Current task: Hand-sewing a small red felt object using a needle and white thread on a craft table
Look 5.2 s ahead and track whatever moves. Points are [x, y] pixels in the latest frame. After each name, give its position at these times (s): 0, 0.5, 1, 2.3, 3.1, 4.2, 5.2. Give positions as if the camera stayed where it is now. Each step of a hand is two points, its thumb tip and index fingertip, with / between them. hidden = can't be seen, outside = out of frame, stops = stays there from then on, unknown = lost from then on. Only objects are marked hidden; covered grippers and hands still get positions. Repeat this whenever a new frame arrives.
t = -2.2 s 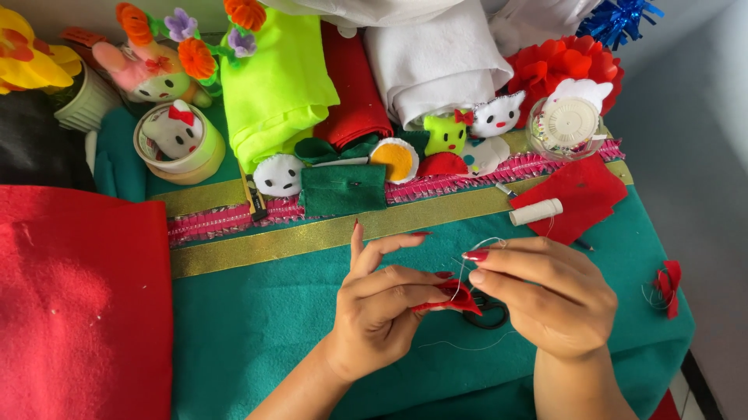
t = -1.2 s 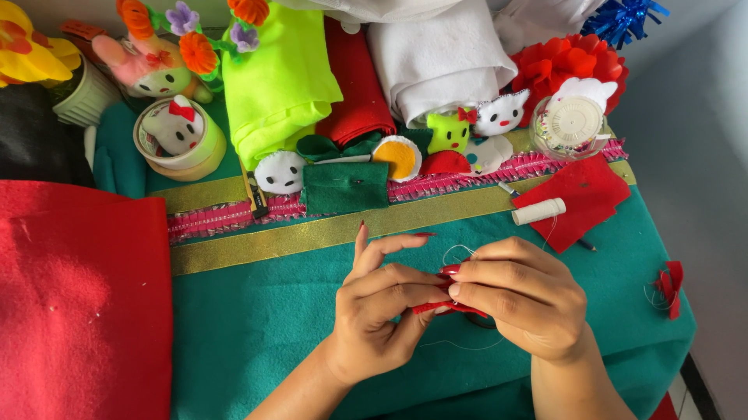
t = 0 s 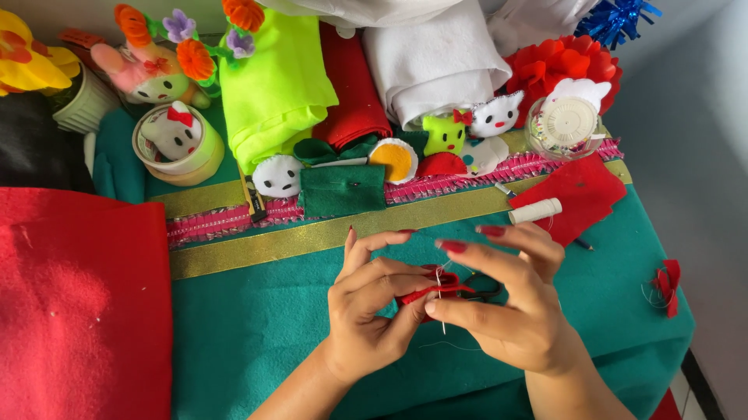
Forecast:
small folded red felt piece: [437, 288] [425, 285] [424, 277] [431, 276] [455, 297] stops
sewing needle with white thread: [442, 310] [430, 403] [431, 283] [433, 292] [514, 259] [453, 291] [453, 292]
left hand: [428, 287]/[434, 290] [415, 275]/[419, 276] [415, 279]/[418, 273] [415, 288]/[424, 280] [438, 298]/[451, 300] [438, 304]/[451, 306] [433, 295]/[448, 302]
right hand: [427, 312]/[423, 307] outside [434, 306]/[434, 283] [441, 302]/[458, 297] [559, 247]/[564, 243] [462, 278]/[453, 275] [460, 282]/[453, 277]

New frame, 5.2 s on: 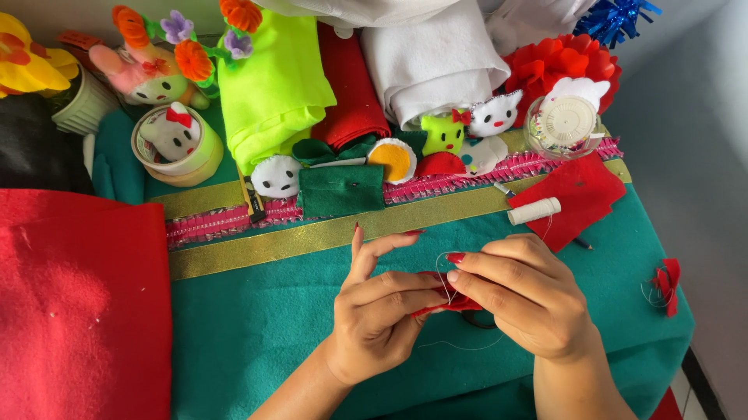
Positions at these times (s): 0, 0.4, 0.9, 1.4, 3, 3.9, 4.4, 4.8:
small folded red felt piece: [451, 301] [450, 303] [453, 305] [452, 301] [429, 288] [412, 268] stops
sewing needle with white thread: [451, 292] [449, 292] [451, 294] [450, 299] [424, 283] [408, 246] [413, 248] [423, 249]
left hand: [431, 295]/[447, 302] [432, 296]/[449, 302] [434, 298]/[449, 303] [434, 299]/[448, 300] [418, 275]/[420, 269] [409, 242]/[409, 239] [417, 242]/[417, 239] [423, 245]/[422, 242]
right hand: [458, 282]/[451, 276] [457, 284]/[450, 278] [459, 284]/[450, 282] [484, 277]/[455, 246] unknown

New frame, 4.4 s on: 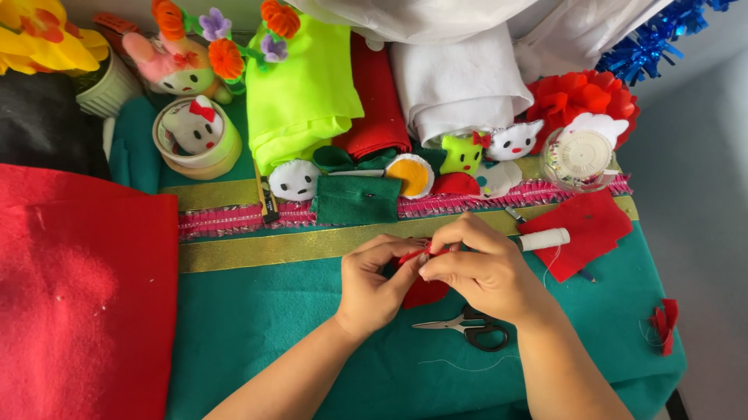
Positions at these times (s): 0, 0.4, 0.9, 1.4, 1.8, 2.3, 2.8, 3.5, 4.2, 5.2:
small folded red felt piece: [423, 282] [422, 282] [428, 279] [425, 274] [428, 273] [427, 269] [425, 263] stops
sewing needle with white thread: [424, 262] [436, 265] [435, 273] [467, 318] [517, 330] [480, 324] [440, 267] [431, 258] [433, 257] [439, 258]
right hand: [423, 270]/[421, 275] [432, 282]/[433, 294] [438, 262]/[434, 261] [449, 310]/[447, 319] [496, 334]/[498, 333] [482, 322]/[477, 313] [442, 281]/[440, 282] [438, 270]/[435, 272] [442, 274]/[434, 275] [454, 269]/[448, 273]

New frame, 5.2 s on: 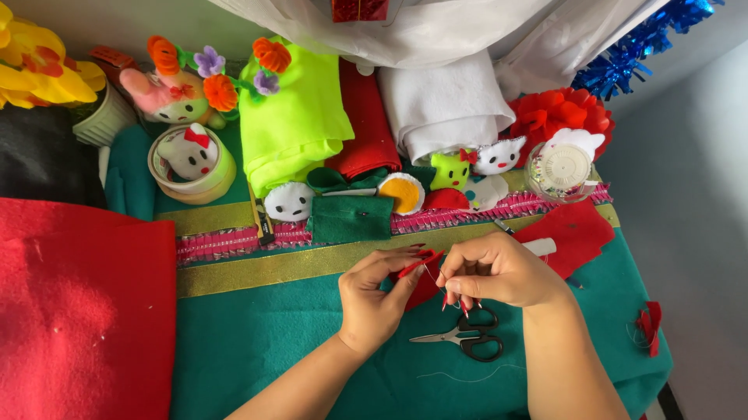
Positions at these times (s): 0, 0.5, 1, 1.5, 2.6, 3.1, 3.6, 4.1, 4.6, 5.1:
small folded red felt piece: [423, 278] [423, 277] [423, 275] [422, 277] [430, 273] [428, 292] [440, 311] [447, 315] [441, 321] [459, 325]
sewing needle with white thread: [434, 275] [436, 280] [433, 275] [433, 277] [440, 278] [465, 294] [446, 325] [472, 308] [450, 307] [492, 294]
left hand: [421, 269]/[421, 264] [423, 270]/[422, 264] [424, 272]/[423, 265] [424, 275]/[424, 269] [424, 282]/[427, 281] [431, 298]/[430, 292] [445, 322]/[446, 313] [443, 317]/[444, 316] [445, 319]/[444, 319] [451, 324]/[454, 326]
right hand: [448, 286]/[443, 290] [451, 297]/[445, 301] [446, 285]/[439, 288] [439, 288]/[435, 293] [435, 287]/[456, 261] [468, 287]/[464, 283] [442, 320]/[449, 337] [469, 310]/[472, 304] [457, 308]/[450, 312] [509, 284]/[500, 284]

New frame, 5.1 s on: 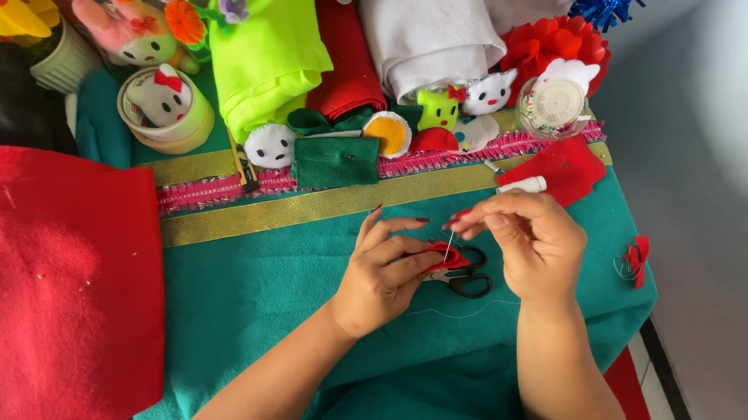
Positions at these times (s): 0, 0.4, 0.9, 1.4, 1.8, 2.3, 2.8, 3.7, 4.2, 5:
sewing needle with white thread: [479, 222] [521, 200] [457, 254] [444, 252] [443, 255] [443, 256] [441, 255] [441, 253] [441, 252] [434, 270]
left hand: [438, 258]/[442, 259] [436, 266]/[442, 260] [448, 274]/[443, 263] [443, 266]/[438, 261] [441, 265]/[440, 262] [438, 262]/[443, 261] stops
right hand: [495, 210]/[486, 210] [541, 193]/[546, 192] [472, 229]/[455, 243] [459, 232]/[444, 244] [455, 234]/[443, 247] [453, 234]/[443, 249] [449, 239]/[439, 252] [448, 239]/[440, 249] [455, 235]/[444, 235] [443, 255]/[426, 272]

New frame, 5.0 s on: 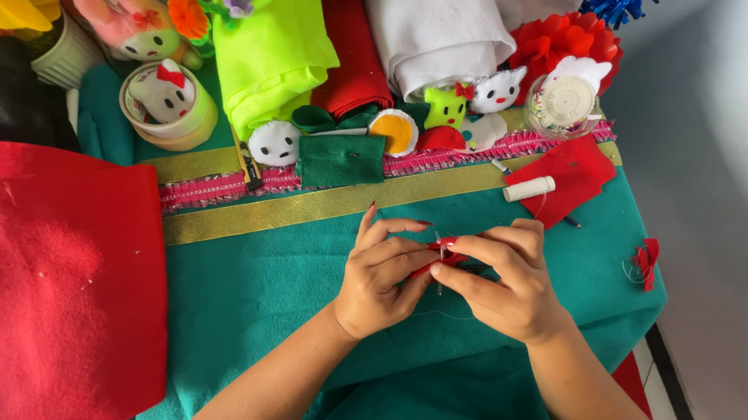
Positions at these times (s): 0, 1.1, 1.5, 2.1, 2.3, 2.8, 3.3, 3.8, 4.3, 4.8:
sewing needle with white thread: [441, 272] [441, 261] [440, 259] [439, 261] [441, 263] [468, 247] [475, 237] [482, 225] [454, 255] [452, 257]
left hand: [441, 263]/[440, 261] [427, 253]/[431, 250] [428, 254]/[435, 248] [431, 261]/[435, 253] [432, 262]/[436, 252] [436, 261]/[439, 254] [445, 266]/[445, 266] [441, 271]/[445, 268] stops
right hand: [450, 257]/[433, 274] [454, 277]/[447, 267] [454, 266]/[445, 253] [450, 265]/[445, 259] [448, 265]/[446, 262] [482, 260]/[471, 254] [489, 227]/[477, 229] [502, 214]/[493, 220] [462, 247]/[455, 242] [457, 250]/[453, 247]

